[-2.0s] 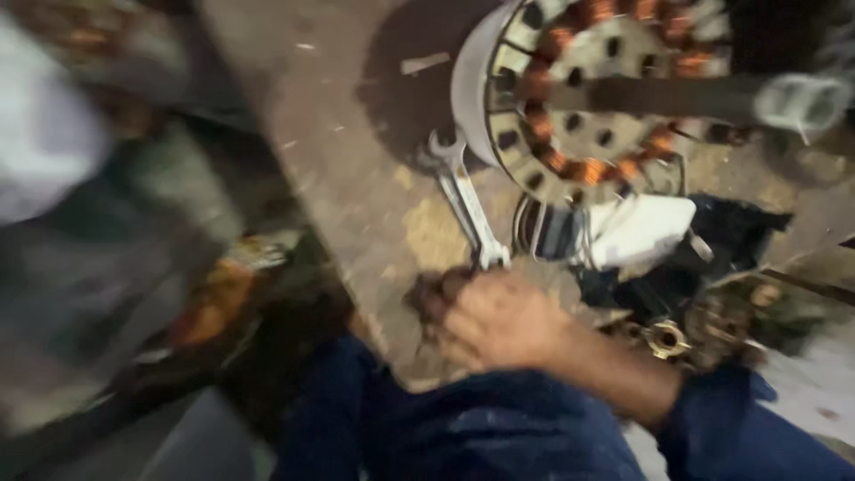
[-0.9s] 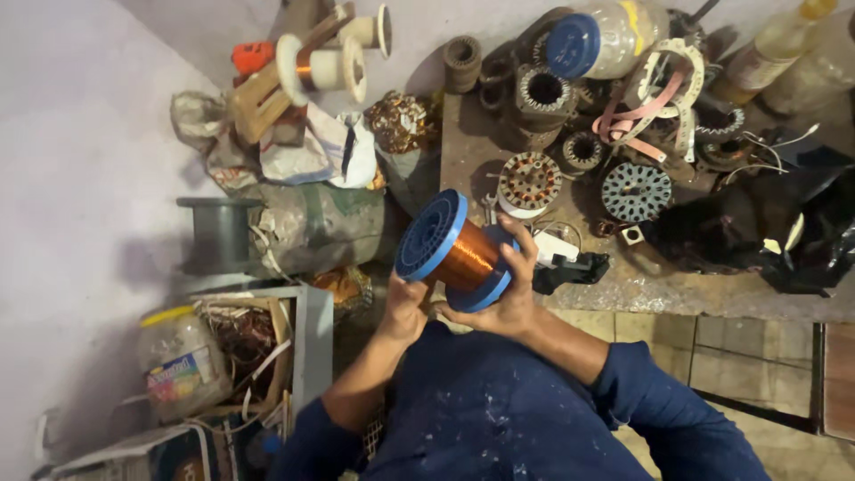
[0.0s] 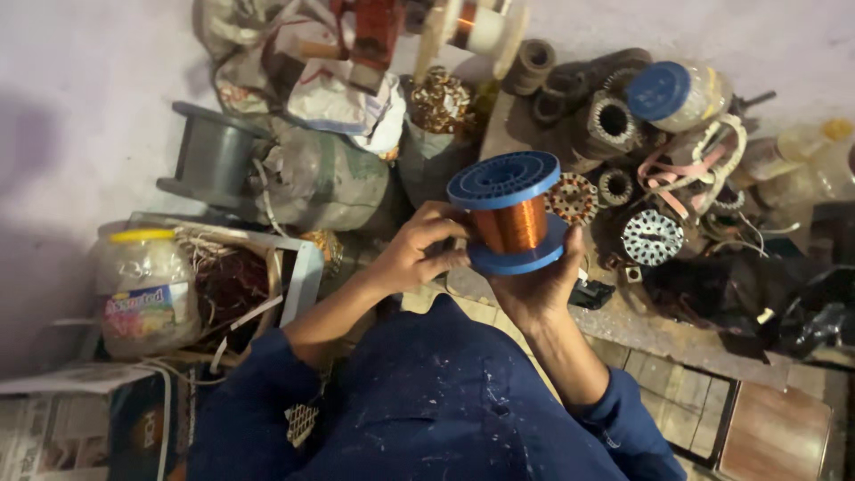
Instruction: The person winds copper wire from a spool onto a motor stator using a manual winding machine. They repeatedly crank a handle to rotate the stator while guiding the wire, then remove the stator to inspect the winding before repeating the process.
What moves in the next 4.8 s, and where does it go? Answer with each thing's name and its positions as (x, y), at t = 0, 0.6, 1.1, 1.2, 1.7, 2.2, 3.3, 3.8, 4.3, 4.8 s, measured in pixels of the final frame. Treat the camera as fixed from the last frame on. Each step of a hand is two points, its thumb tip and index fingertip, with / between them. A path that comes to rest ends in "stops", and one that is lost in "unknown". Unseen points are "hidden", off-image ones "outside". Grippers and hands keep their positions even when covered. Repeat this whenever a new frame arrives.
blue spool of copper wire: (508, 215) (487, 211) (471, 216) (468, 216) (463, 224) (417, 292) (399, 310) (390, 302) stops
left hand: (468, 258)/(467, 240) (388, 212)/(391, 219) (433, 237)/(431, 224) (432, 236)/(433, 223) (431, 250)/(423, 243) (420, 295)/(408, 296) (409, 309)/(406, 313) (405, 304)/(402, 309) (416, 278)/(418, 283) (440, 288)/(438, 283)
right hand: (583, 233)/(506, 199) (555, 215)/(480, 196) (539, 211)/(456, 209) (539, 212)/(457, 211) (522, 222)/(464, 219) (447, 253)/(458, 233) (460, 261)/(462, 237) (459, 259)/(460, 236) (467, 265)/(469, 238) (443, 286)/(434, 282)

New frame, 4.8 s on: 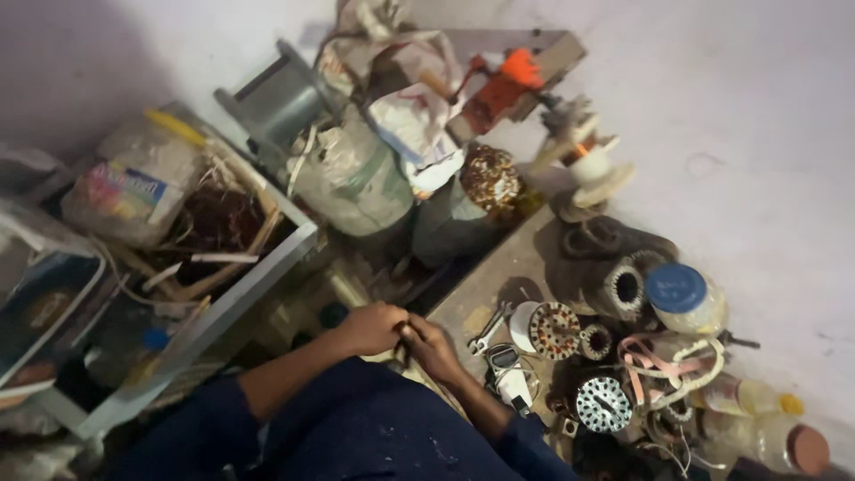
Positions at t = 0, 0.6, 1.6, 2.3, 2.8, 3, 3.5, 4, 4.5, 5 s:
wooden winding arm with two white bobbins and copper coil: (574, 150) (574, 150) (567, 126) (565, 127) (560, 148) (584, 130) (563, 149) (561, 149) (570, 130) (571, 130)
red crank with wooden handle: (438, 86) (438, 86) (438, 86) (438, 86) (438, 86) (429, 81) (427, 98) (428, 94) (440, 79) (478, 83)
left hand: (401, 331)/(401, 326) (480, 194)/(480, 190) (468, 202)/(478, 197) (464, 202)/(465, 201) (469, 195)/(474, 184) (462, 143)/(470, 72) (434, 127)/(465, 74) (432, 110)/(461, 71) (447, 139)/(460, 110) (539, 142)/(545, 140)
right hand: (405, 330)/(399, 322) (521, 298)/(512, 291) (482, 213)/(487, 205) (480, 197)/(490, 198) (505, 229)/(504, 222) (459, 259)/(466, 245) (427, 278)/(434, 267) (418, 286)/(424, 271) (414, 319)/(408, 297) (396, 276)/(417, 249)

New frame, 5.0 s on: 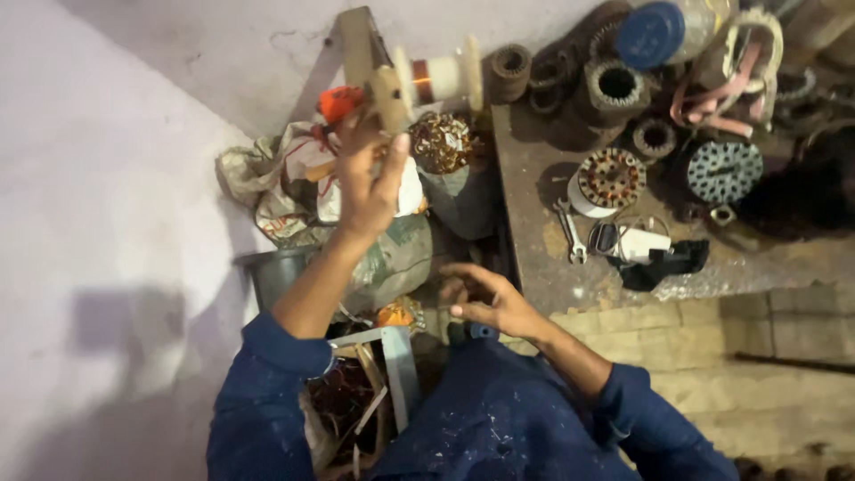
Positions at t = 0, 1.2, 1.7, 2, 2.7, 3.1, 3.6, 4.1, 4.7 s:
wooden winding arm with two white bobbins and copper coil: (412, 91) (407, 59) (405, 59) (405, 61) (407, 76) (430, 85) stops
red crank with wooden handle: (321, 171) hidden hidden hidden hidden hidden (322, 189) stops
left hand: (401, 139)/(404, 129) (377, 85)/(371, 59) (378, 88)/(366, 48) (387, 90)/(370, 54) (385, 21)/outside (387, 15)/(382, 4) (329, 180)/(307, 150) (336, 182)/(311, 139) (341, 190)/(309, 143)
right hand: (457, 311)/(446, 277) (489, 340)/(468, 333) (508, 328)/(488, 311) (504, 322)/(485, 297) (489, 305)/(479, 295) (478, 299)/(466, 277) (485, 294)/(477, 275) stops

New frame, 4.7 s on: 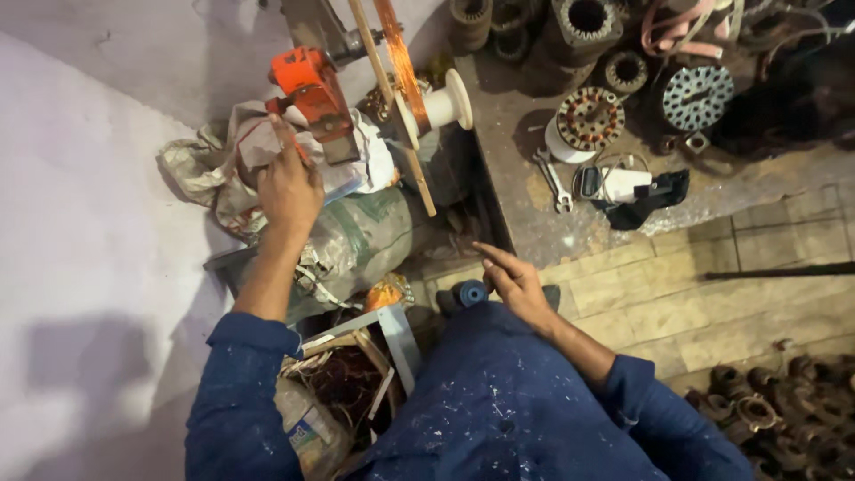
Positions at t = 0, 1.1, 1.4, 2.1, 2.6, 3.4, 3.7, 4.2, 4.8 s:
wooden winding arm with two white bobbins and copper coil: (391, 40) (382, 76) (382, 61) (385, 41) (385, 33) (396, 51) (405, 40) (406, 65) (378, 39)
red crank with wooden handle: (291, 171) (287, 172) (287, 172) (287, 172) (282, 180) (263, 160) (228, 105) (252, 73) (263, 173)
left hand: (314, 171)/(271, 121) (391, 187)/(402, 178) (391, 185)/(409, 184) (408, 178)/(421, 176) (348, 177)/(311, 136) (270, 177)/(258, 126) (224, 134)/(249, 99) (260, 64)/(260, 46) (278, 172)/(266, 144)
right hand: (485, 266)/(474, 247) (498, 245)/(476, 235) (495, 255)/(470, 243) (478, 279)/(456, 260) (480, 276)/(467, 255) (475, 270)/(463, 251) (472, 265)/(460, 247) (477, 284)/(464, 266) (478, 284)/(464, 262)

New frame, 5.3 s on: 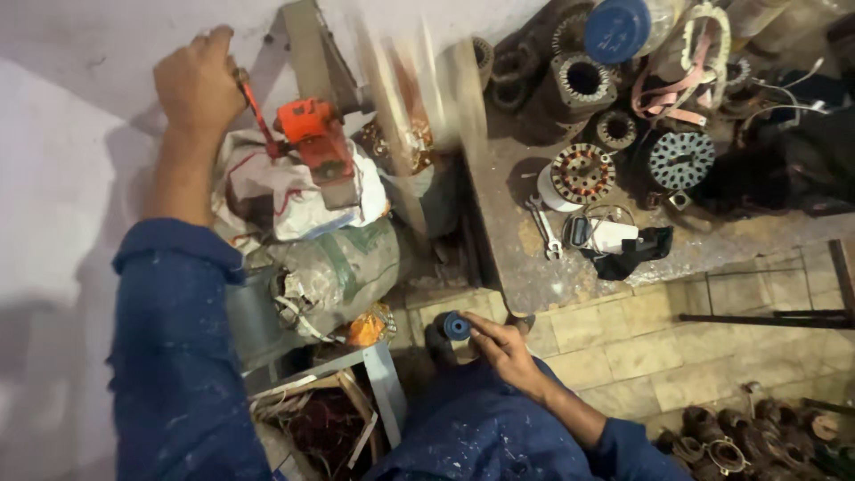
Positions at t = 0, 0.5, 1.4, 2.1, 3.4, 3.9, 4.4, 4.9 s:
wooden winding arm with two white bobbins and copper coil: (401, 100) (396, 75) (395, 100) (402, 92) (400, 104) (395, 86) stops
red crank with wooden handle: (220, 77) (282, 186) (249, 106) (241, 181) (223, 164) (240, 83) (283, 171) (288, 204)
left hand: (230, 69)/(226, 42) (308, 182)/(289, 174) (262, 86)/(257, 66) (255, 181)/(236, 114) (241, 155)/(236, 116) (264, 79)/(251, 51) (302, 161)/(298, 144) (305, 203)/(285, 176)
right hand: (473, 334)/(462, 313) (477, 339)/(463, 314) (474, 329)/(459, 307) (470, 325)/(457, 302) (470, 328)/(456, 307) (470, 322)/(457, 298) (462, 308)/(449, 288) (462, 285)/(452, 264)

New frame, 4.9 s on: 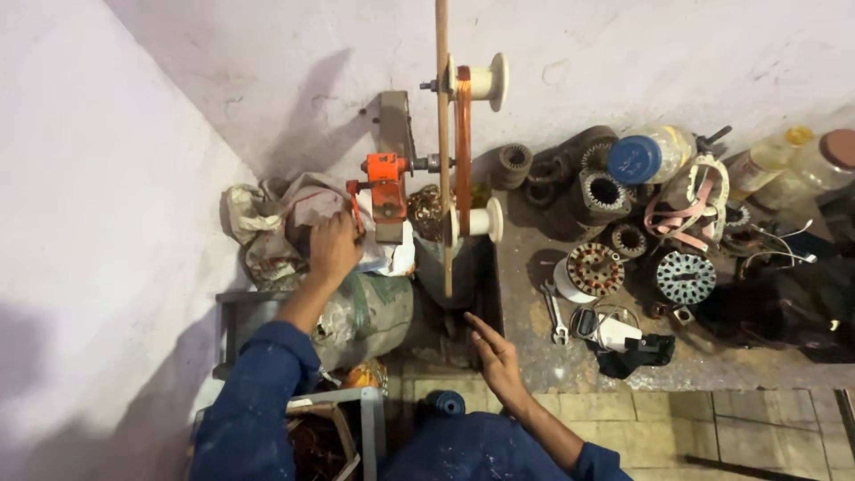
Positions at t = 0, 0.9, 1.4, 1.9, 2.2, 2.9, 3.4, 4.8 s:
red crank with wooden handle: (341, 235) (335, 231) (318, 142) (336, 161) (341, 203) (337, 243) stops
left hand: (356, 236)/(348, 210) (348, 240)/(352, 188) (332, 161)/(353, 130) (356, 156)/(358, 139) (361, 204)/(366, 188) (420, 271)/(387, 236) (435, 234)/(466, 247) (452, 248)/(471, 243)
right hand: (474, 336)/(469, 316) (471, 348)/(461, 327) (472, 350)/(463, 330) (471, 354)/(462, 334) (469, 348)/(460, 328) (471, 319)/(463, 303) (491, 365)/(475, 351) (469, 188)/(466, 194)

